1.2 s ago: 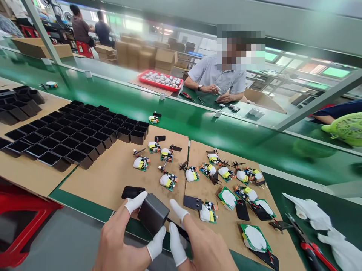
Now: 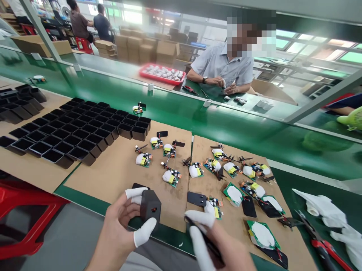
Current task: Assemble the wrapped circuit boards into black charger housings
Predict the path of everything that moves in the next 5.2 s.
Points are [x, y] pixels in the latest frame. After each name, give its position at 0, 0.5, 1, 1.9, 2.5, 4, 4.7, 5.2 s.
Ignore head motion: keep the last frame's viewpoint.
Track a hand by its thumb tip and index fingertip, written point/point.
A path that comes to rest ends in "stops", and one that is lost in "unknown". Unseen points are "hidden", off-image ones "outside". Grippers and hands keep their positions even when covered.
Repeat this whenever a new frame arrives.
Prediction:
black charger housing with plug plate: [150, 209] [154, 218] [156, 215] [148, 216] [152, 218] [159, 203] [166, 199] [164, 203]
black tweezers: [206, 240] [220, 191] [208, 206] [179, 244] [186, 249] [217, 194] stops
left hand: [154, 216]/[146, 191] [159, 227]/[151, 198] [159, 225]/[152, 198] [147, 219]/[137, 199] [153, 225]/[144, 200] [145, 233]/[141, 216] [152, 209]/[164, 193] [147, 210]/[164, 187]
right hand: [185, 225]/[175, 212] [215, 192]/[208, 189] unknown

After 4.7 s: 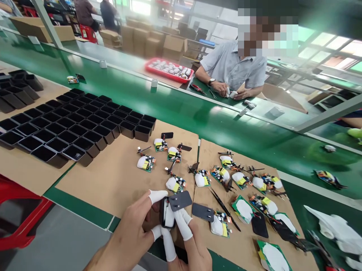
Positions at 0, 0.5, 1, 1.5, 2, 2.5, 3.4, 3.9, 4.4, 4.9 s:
black charger housing with plug plate: [168, 212] [166, 217] [166, 218] [166, 217] [166, 213] [167, 217] [166, 222] [162, 216] [162, 211] [164, 214]
left hand: [153, 222]/[167, 205] [147, 223]/[167, 198] [145, 225]/[165, 198] [150, 219]/[165, 199] [152, 223]/[159, 217] [162, 230]/[163, 209] [158, 229]/[162, 214] [149, 227]/[158, 214] [155, 225]/[158, 217] [153, 230]/[157, 221]

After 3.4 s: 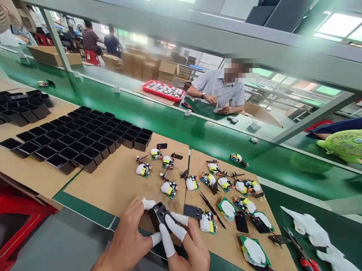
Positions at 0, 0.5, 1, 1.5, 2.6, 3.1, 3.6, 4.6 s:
black charger housing with plug plate: [161, 218] [158, 214] [158, 208] [159, 210] [185, 218] [165, 213] [163, 209] [190, 216]
left hand: [154, 226]/[158, 211] [146, 226]/[154, 212] [151, 221]/[154, 213] [150, 226]/[153, 215] [144, 204]/[141, 195] [144, 206]/[142, 197] [149, 212]/[154, 203] [145, 208]/[149, 196]
right hand: [169, 228]/[164, 218] [164, 229]/[158, 219] [166, 229]/[158, 220] [169, 231]/[155, 217] [195, 219]/[188, 211] [175, 231]/[165, 217] [172, 223]/[163, 221] [200, 216]/[191, 209]

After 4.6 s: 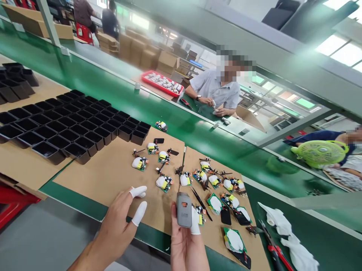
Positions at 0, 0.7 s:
black charger housing with plug plate: [184, 210] [176, 210]
right hand: [193, 211]/[184, 203] [179, 218]/[184, 212]

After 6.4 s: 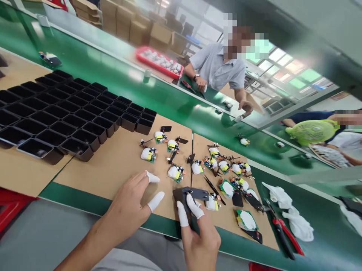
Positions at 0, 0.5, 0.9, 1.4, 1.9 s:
black charger housing with plug plate: [182, 199] [207, 208] [204, 211] [200, 207] hidden
right hand: [181, 212]/[183, 202] [216, 214]/[206, 203] [202, 216]/[211, 214] [197, 218]/[202, 209] unknown

